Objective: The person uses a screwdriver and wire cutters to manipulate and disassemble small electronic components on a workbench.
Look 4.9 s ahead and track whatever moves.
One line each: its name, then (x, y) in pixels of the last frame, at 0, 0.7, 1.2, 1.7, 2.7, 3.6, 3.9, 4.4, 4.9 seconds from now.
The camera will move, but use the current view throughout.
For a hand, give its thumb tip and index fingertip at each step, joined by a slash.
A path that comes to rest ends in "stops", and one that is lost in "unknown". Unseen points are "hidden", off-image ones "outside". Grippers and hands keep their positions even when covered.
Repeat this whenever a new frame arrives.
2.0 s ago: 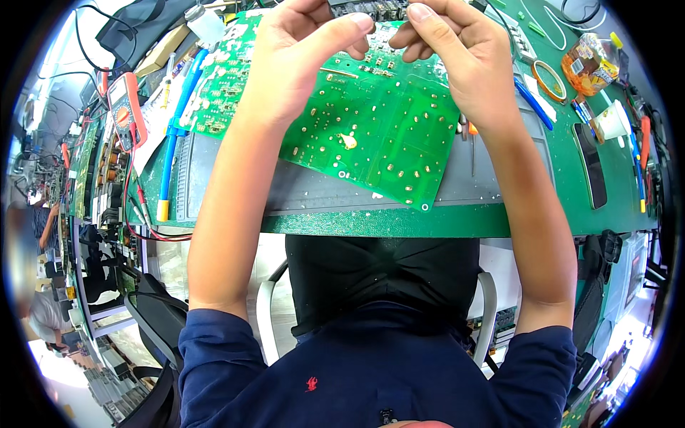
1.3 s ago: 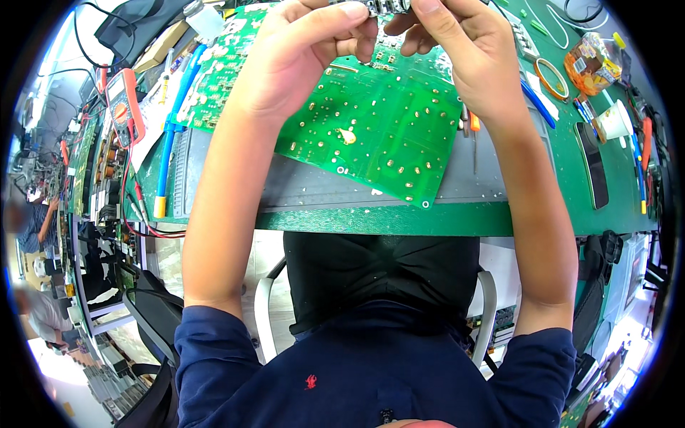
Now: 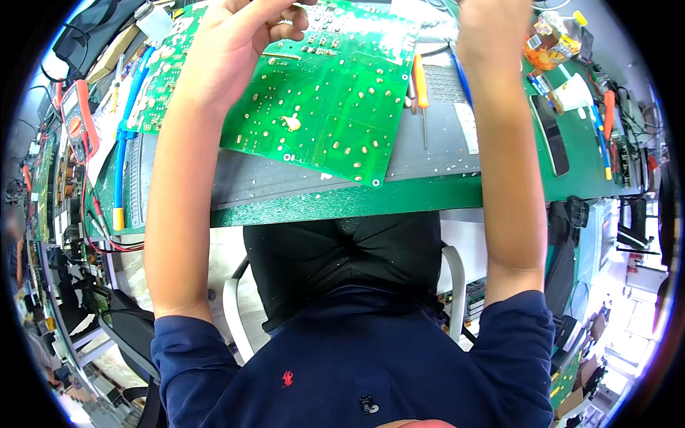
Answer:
silver metal craft knife: (412, 91) (412, 91) (438, 72) (463, 55) (429, 75) (438, 75) (427, 73) (411, 60) (421, 64)
right hand: outside (423, 65)/(433, 65) (421, 88)/(436, 84) (462, 69)/(470, 79) (412, 42)/(462, 7) (430, 46)/(445, 28) (415, 40)/(430, 29) (398, 28)/(414, 18) (392, 20)/(420, 12)

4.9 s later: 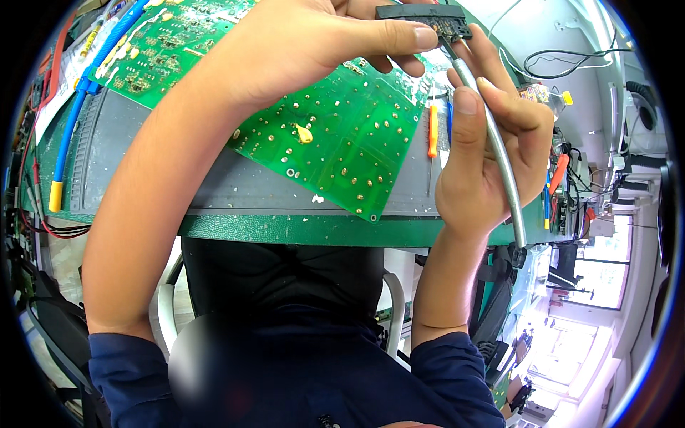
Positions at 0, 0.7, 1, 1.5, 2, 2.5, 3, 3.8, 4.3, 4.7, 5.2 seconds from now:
small black connector block with metal contacts: (435, 21) (431, 24) (434, 23) (449, 35) (435, 43) (436, 47) (433, 50) (428, 37) (425, 29) hidden hidden
silver metal craft knife: (498, 144) (473, 147) (469, 147) (457, 154) (463, 157) (467, 154) (474, 150) (491, 152) (441, 144) stops
left hand: (437, 28)/(429, 10) (438, 28)/(431, 12) (440, 29)/(435, 12) (445, 33)/(440, 9) (428, 56)/(428, 21) (436, 51)/(430, 28) (430, 52)/(428, 35) (440, 11)/(419, 15) (427, 16)/(412, 18) (403, 11)/(399, 10) (422, 16)/(414, 12)
right hand: (468, 82)/(489, 84) (454, 87)/(481, 73) (460, 80)/(479, 51) (469, 101)/(466, 53) (492, 129)/(464, 52) (515, 157)/(466, 53) (537, 187)/(468, 53) (479, 127)/(485, 106) (476, 147)/(464, 134) (366, 417)/(335, 390) outside/(317, 418)

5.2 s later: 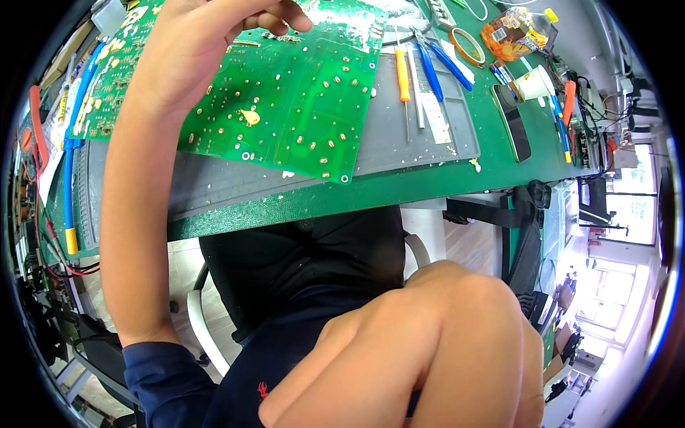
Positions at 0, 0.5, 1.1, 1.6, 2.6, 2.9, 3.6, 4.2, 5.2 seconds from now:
orange-handled double-ended screwdriver: (402, 76) (402, 76) (401, 75) (505, 72) (453, 100) (451, 96) (452, 97) (463, 89) (447, 112)
left hand: outside outside outside outside outside outside (316, 3)/outside outside (322, 2)/outside
right hand: (318, 424)/(296, 400) (375, 161)/(360, 134) (400, 94)/(403, 72) (518, 120)/(509, 59) (475, 160)/(465, 95) (484, 160)/(466, 75) (469, 119)/(443, 62) (493, 120)/(454, 54) (457, 147)/(441, 78)

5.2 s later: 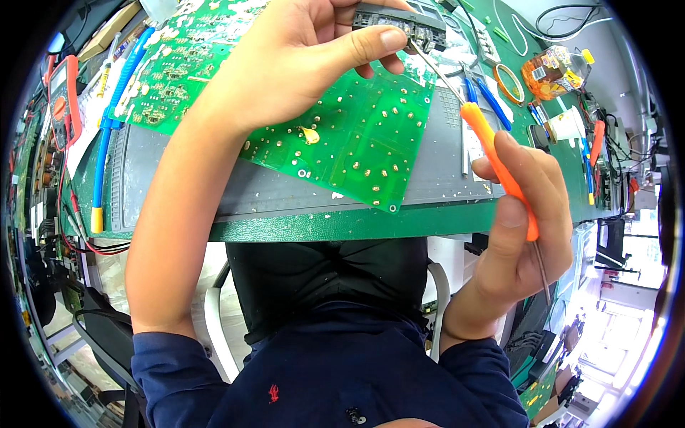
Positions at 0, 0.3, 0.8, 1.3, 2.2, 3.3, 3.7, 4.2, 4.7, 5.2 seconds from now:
small black connector block with metal contacts: (404, 25) (391, 6) (428, 75) (430, 103) (427, 98) (429, 98) (412, 48) (395, 14) (405, 25) (406, 29)
orange-handled double-ended screwdriver: (502, 169) (544, 169) (499, 77) (489, 86) (475, 87) (467, 102) (540, 111) (524, 162) (519, 148) (525, 147)
left hand: (393, 35)/(400, 18) (392, 29)/outside (414, 107)/(431, 46) (405, 130)/(425, 66) (404, 120)/(414, 73) (413, 116)/(417, 74) (408, 58)/(412, 36) (404, 24)/(396, 5) (410, 32)/(407, 12) (406, 30)/(410, 16)
right hand: (504, 199)/(496, 132) (550, 212)/(551, 132) (427, 137)/(478, 62) (425, 133)/(453, 88) (414, 130)/(443, 86) (449, 122)/(441, 77) (586, 180)/(543, 87) (540, 175)/(522, 121) (540, 157)/(511, 103) (547, 157)/(514, 110)

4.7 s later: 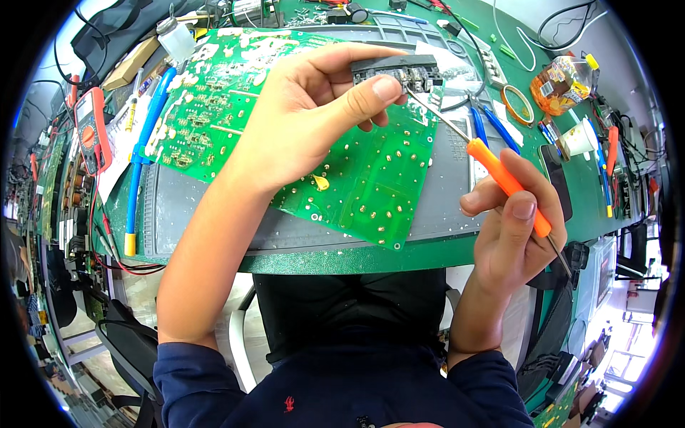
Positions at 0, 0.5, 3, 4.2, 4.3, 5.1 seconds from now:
small black connector block with metal contacts: (398, 73) (399, 77) hidden (427, 98) (424, 98) (423, 103)
orange-handled double-ended screwdriver: (511, 186) (517, 185) (546, 182) (517, 214) (512, 211) (513, 206)
left hand: (399, 84)/(402, 56) (396, 83)/(404, 60) (401, 87)/(399, 84) (414, 85)/(415, 79) (412, 87)/(413, 79) (413, 98)/(414, 85)
right hand: (528, 196)/(505, 139) (537, 194)/(507, 147) (554, 197)/(528, 155) (533, 227)/(520, 176) (529, 222)/(516, 173) (533, 216)/(510, 167)

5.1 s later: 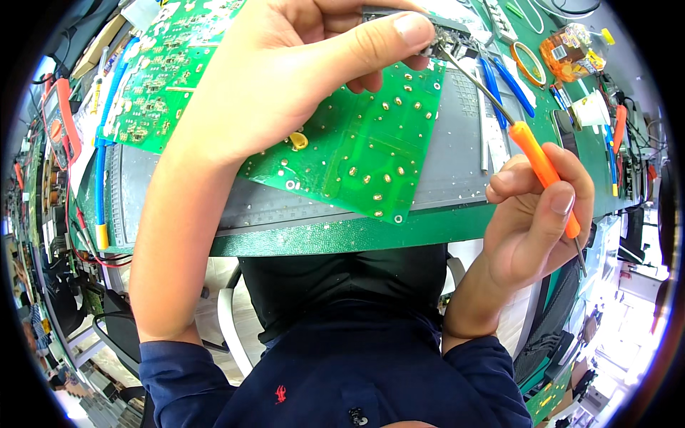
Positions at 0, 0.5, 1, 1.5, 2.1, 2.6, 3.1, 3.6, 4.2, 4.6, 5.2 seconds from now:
small black connector block with metal contacts: (433, 34) (434, 36) (427, 36) (425, 46) (416, 40) (413, 33) (421, 33) (428, 39) (428, 31) (435, 34) (443, 44)
orange-handled double-ended screwdriver: (547, 177) (548, 176) (547, 177) (558, 170) (546, 184) (529, 210) (539, 222) (534, 227) (557, 208) (559, 204) (580, 204)
left hand: (421, 22)/(419, 16) (423, 24)/(419, 18) (418, 26)/(418, 19) (411, 36)/(412, 38) (402, 38)/(403, 32) (383, 30)/(392, 13) (388, 16)/(407, 8) (396, 30)/(407, 12) (380, 2)/outside outside/(411, 11) (388, 5)/(413, 25)
right hand: (572, 193)/(543, 128) (576, 193)/(544, 127) (574, 186)/(540, 127) (582, 165)/(545, 113) (558, 176)/(531, 120) (522, 206)/(520, 138) (535, 252)/(531, 152) (535, 253)/(528, 159) (578, 232)/(546, 126) (590, 237)/(551, 138) (613, 225)/(578, 139)

